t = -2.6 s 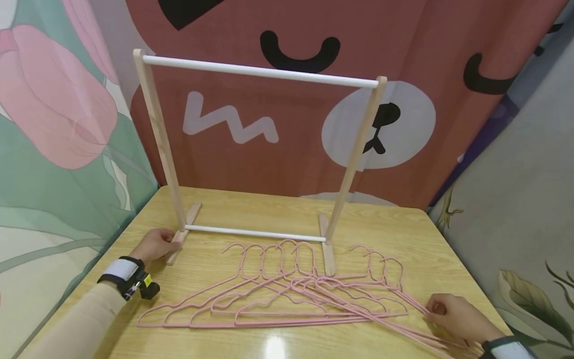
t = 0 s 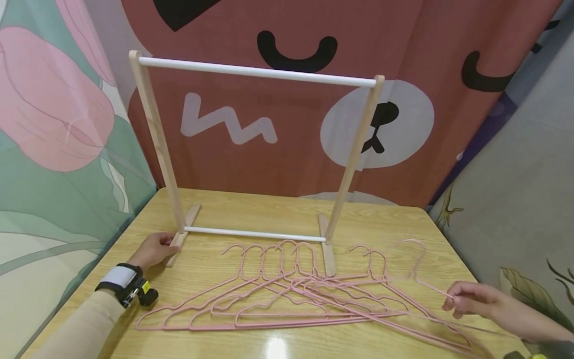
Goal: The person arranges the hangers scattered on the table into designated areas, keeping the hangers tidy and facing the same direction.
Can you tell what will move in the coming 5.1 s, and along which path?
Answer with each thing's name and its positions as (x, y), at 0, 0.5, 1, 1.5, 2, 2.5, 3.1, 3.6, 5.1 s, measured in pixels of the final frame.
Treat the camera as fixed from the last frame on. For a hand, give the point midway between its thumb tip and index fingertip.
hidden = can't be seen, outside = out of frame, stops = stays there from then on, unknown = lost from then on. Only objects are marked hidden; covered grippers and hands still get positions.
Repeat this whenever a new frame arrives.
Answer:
pink wire hanger: (411, 296) (414, 296) (407, 283) (401, 256) (381, 237) (377, 204) (363, 161) (335, 148) (304, 161)
right hand: (457, 304) (454, 300) (449, 294) (435, 278) (416, 262) (406, 241) (391, 191) (359, 175) (325, 196)

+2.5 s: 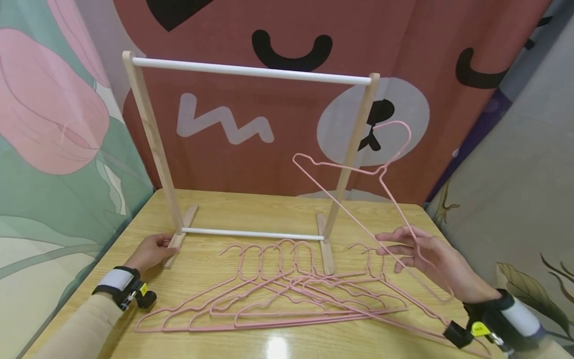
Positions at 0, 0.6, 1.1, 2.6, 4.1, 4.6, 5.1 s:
pink wire hanger: (374, 201) (360, 159) (332, 147) (301, 161) (238, 151) (208, 141) (180, 144)
right hand: (403, 238) (388, 189) (356, 173) (322, 195) (259, 190) (225, 185) (192, 183)

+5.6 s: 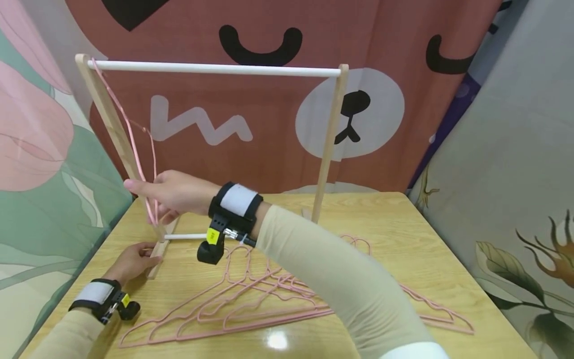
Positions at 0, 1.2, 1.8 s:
right hand: (143, 200) (201, 205) unknown

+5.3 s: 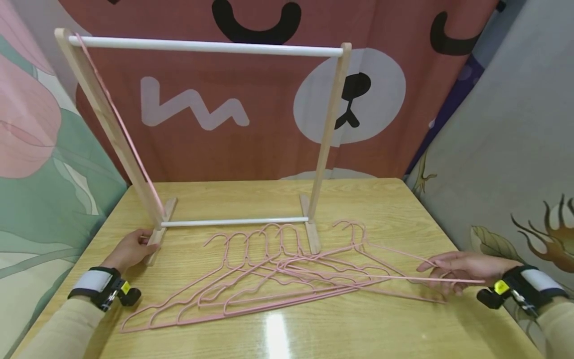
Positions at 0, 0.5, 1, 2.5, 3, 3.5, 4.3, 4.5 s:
pink wire hanger: (368, 261) (370, 255) (371, 238) (282, 166) (233, 146) (202, 117) (164, 113) (146, 122)
right hand: (432, 269) (436, 259) (439, 244) (351, 202) (303, 190) (259, 162) (198, 140) (182, 142)

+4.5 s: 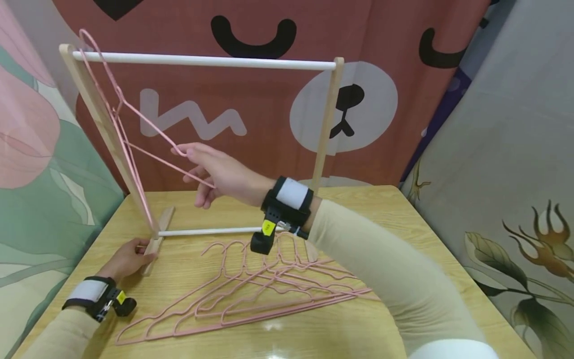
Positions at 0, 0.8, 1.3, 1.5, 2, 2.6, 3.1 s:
pink wire hanger: (146, 133) (151, 135) (150, 131) (154, 129) (155, 140) (152, 146) (139, 146)
right hand: (180, 151) (184, 154) (183, 152) (186, 152) (185, 166) (184, 179) (200, 187)

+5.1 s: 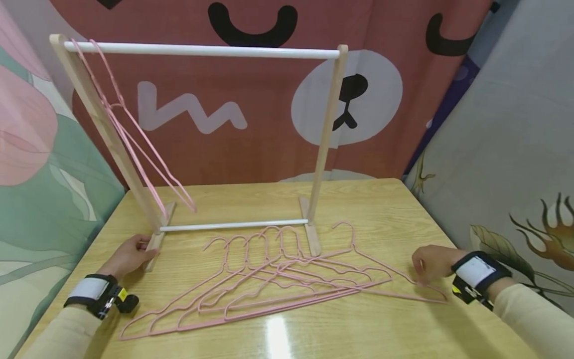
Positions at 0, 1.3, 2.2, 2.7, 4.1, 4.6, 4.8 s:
pink wire hanger: (352, 270) (354, 271) (353, 266) (352, 263) (356, 253) (352, 253) (349, 243)
right hand: (425, 280) (422, 290) (408, 274) (408, 270) (413, 257) (408, 259) (403, 250)

